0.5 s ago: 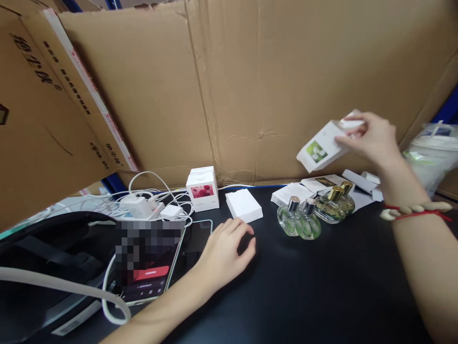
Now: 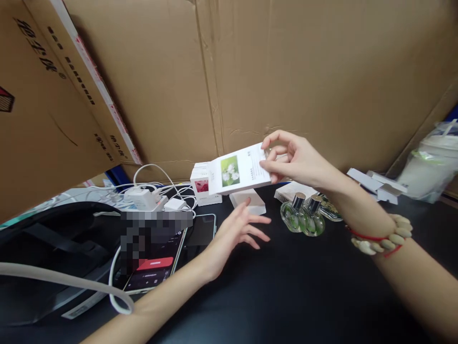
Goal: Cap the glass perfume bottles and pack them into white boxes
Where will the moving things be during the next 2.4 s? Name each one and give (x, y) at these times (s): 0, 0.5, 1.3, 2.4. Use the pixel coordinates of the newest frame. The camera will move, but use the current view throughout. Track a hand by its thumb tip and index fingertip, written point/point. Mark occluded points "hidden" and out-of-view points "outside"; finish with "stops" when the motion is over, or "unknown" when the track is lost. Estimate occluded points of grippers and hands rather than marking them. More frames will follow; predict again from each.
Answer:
white perfume box with green flower picture: (241, 169) (226, 198) (250, 217) (255, 205)
left hand: (253, 204)/(254, 198) (223, 193)/(239, 186) (246, 213)/(225, 200) (245, 206)/(246, 213)
right hand: (260, 169)/(262, 153) (258, 172)/(257, 177) (270, 263)/(264, 216) (275, 251)/(272, 216)

